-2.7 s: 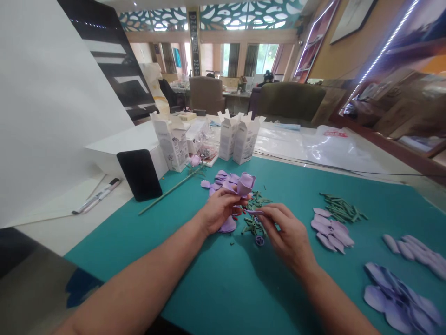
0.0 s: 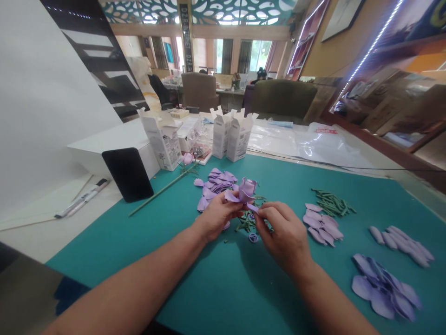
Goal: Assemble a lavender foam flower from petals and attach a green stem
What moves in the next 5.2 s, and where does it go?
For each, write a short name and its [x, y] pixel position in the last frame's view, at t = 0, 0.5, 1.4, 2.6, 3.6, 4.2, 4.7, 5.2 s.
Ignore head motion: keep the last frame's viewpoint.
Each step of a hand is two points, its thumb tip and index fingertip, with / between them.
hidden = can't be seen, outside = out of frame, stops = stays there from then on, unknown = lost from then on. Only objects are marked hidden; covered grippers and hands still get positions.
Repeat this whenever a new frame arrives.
lavender foam flower: [245, 192] [247, 191] [244, 188] [227, 174] [230, 178] [238, 186] [243, 191] [247, 193]
left hand: [249, 203]/[248, 199] [250, 203]/[250, 200] [246, 197]/[245, 193] [231, 187]/[229, 186] [230, 191]/[229, 188] [237, 198]/[238, 193] [239, 202]/[241, 192] [242, 204]/[244, 192]
right hand: [259, 213]/[256, 221] [258, 213]/[256, 222] [254, 216]/[249, 216] [230, 232]/[218, 224] [240, 224]/[235, 224] [258, 213]/[256, 215] [264, 210]/[258, 208] [262, 211]/[256, 210]

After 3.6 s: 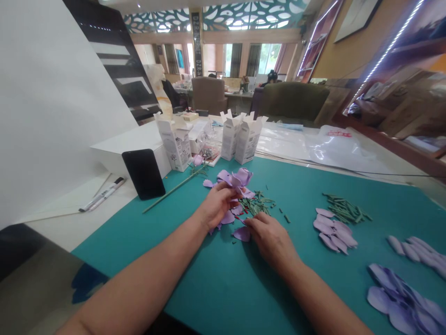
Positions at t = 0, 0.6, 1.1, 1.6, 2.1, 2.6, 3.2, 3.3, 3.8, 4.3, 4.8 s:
lavender foam flower: [240, 180] [248, 187] [253, 192] [256, 195] [257, 197] [258, 198] [258, 197] [259, 197] [258, 197] [243, 181] [241, 181]
left hand: [240, 192]/[239, 189] [246, 199]/[248, 194] [249, 203]/[250, 194] [251, 205]/[254, 194] [250, 208]/[252, 198] [253, 208]/[253, 199] [256, 208]/[255, 198] [256, 207]/[256, 199] [254, 207]/[254, 198] [239, 193]/[238, 189] [237, 191]/[237, 189]
right hand: [249, 225]/[244, 225] [268, 214]/[265, 217] [274, 212]/[268, 210] [272, 213]/[266, 211] [271, 213]/[266, 213] [272, 213]/[266, 212] [274, 212]/[268, 209] [275, 212]/[269, 211] [275, 212]/[271, 209] [249, 227]/[244, 228] [244, 239]/[240, 242]

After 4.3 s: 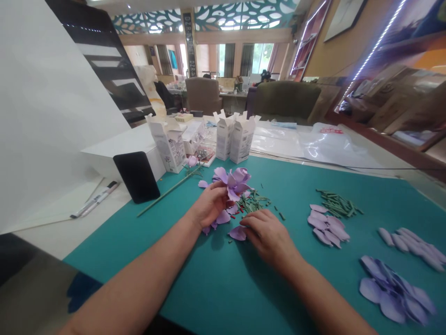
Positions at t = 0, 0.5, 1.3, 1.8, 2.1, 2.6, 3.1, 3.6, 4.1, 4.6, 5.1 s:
lavender foam flower: [236, 181] [234, 181] [249, 195] [250, 194] [250, 194] [241, 185] [242, 183] [245, 187] [248, 189] stops
lavender foam petal: [238, 234] [235, 236] [276, 202] [276, 201] [276, 201] [275, 201] [261, 211] stops
left hand: [232, 192]/[231, 188] [231, 191]/[231, 188] [243, 204]/[245, 203] [247, 204]/[246, 205] [247, 205]/[245, 204] [238, 196]/[238, 195] [237, 197]/[236, 196] [241, 200]/[239, 200] [244, 202]/[240, 202] [246, 202]/[241, 201] [247, 203]/[244, 201]
right hand: [244, 226]/[239, 227] [240, 238]/[236, 241] [274, 207]/[268, 193] [273, 207]/[269, 193] [273, 207]/[268, 194] [272, 207]/[270, 203] [261, 213]/[258, 216] [260, 213]/[255, 215] [260, 213]/[257, 216] stops

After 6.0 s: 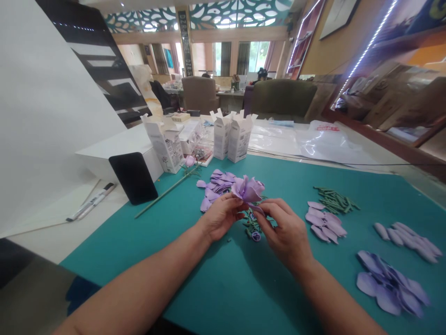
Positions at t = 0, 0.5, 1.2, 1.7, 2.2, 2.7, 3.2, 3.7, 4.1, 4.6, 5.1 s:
lavender foam flower: [249, 189] [243, 188] [221, 173] [221, 172] [221, 172] [225, 175] [232, 182] [241, 185] [244, 189] stops
lavender foam petal: hidden hidden hidden hidden [233, 225] [233, 225] [257, 212] [257, 204] stops
left hand: [245, 202]/[241, 200] [244, 199]/[239, 192] [223, 182]/[219, 180] [221, 182]/[218, 181] [221, 182]/[218, 180] [223, 184]/[220, 183] [230, 191]/[225, 190] [237, 197]/[235, 191] [238, 200]/[235, 194] [241, 201]/[239, 192] [240, 201]/[239, 191]
right hand: [258, 211]/[255, 214] [256, 212]/[252, 212] [255, 213]/[251, 212] [227, 237]/[218, 220] [242, 228]/[233, 228] [241, 224]/[239, 228] [258, 214]/[255, 216] [261, 208]/[256, 209] [264, 208]/[257, 208] [262, 209]/[256, 207] [262, 212]/[257, 211]

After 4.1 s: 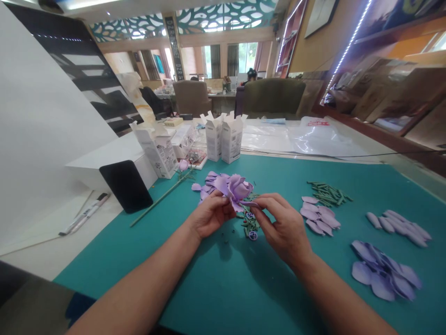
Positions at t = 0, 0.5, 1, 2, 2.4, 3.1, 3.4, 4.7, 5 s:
lavender foam flower: [236, 190] [237, 191] [237, 190] [242, 194] [243, 194] [240, 192] [224, 180] [214, 174] [214, 174]
left hand: [232, 200]/[229, 195] [234, 202]/[232, 193] [233, 202]/[232, 192] [236, 204]/[236, 189] [236, 204]/[235, 189] [237, 203]/[237, 189] [222, 191]/[218, 185] [210, 182]/[208, 182] [211, 184]/[208, 182]
right hand: [256, 207]/[249, 207] [254, 208]/[248, 207] [254, 211]/[249, 210] [253, 211]/[248, 214] [254, 210]/[249, 213] [255, 209]/[250, 210] [255, 208]/[251, 206] [230, 234]/[223, 227] [225, 241]/[225, 244]

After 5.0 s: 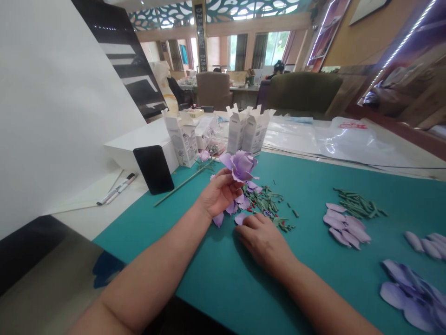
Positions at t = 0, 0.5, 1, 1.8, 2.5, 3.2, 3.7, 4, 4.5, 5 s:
lavender foam flower: [240, 166] [241, 166] [246, 171] [242, 168] [249, 175] [253, 182] [255, 181] [255, 183] [257, 184] [258, 185]
lavender foam petal: [241, 219] [253, 215] [250, 213] [259, 220] [271, 205] [281, 198] [282, 198] [277, 202] [272, 201] [271, 201]
left hand: [236, 175]/[232, 174] [236, 175]/[232, 173] [241, 179]/[237, 177] [236, 177]/[233, 175] [245, 184]/[244, 181] [253, 192]/[254, 183] [248, 186]/[254, 189] [250, 190]/[257, 191] [253, 187]/[255, 191] [254, 190]/[253, 191]
right hand: [241, 233]/[240, 236] [256, 222]/[258, 228] [253, 220]/[253, 221] [253, 220]/[260, 224] [268, 205]/[272, 211] [284, 203]/[275, 201] [287, 204]/[283, 207] [282, 206]/[278, 210] [280, 206]/[275, 209] [281, 206]/[273, 208]

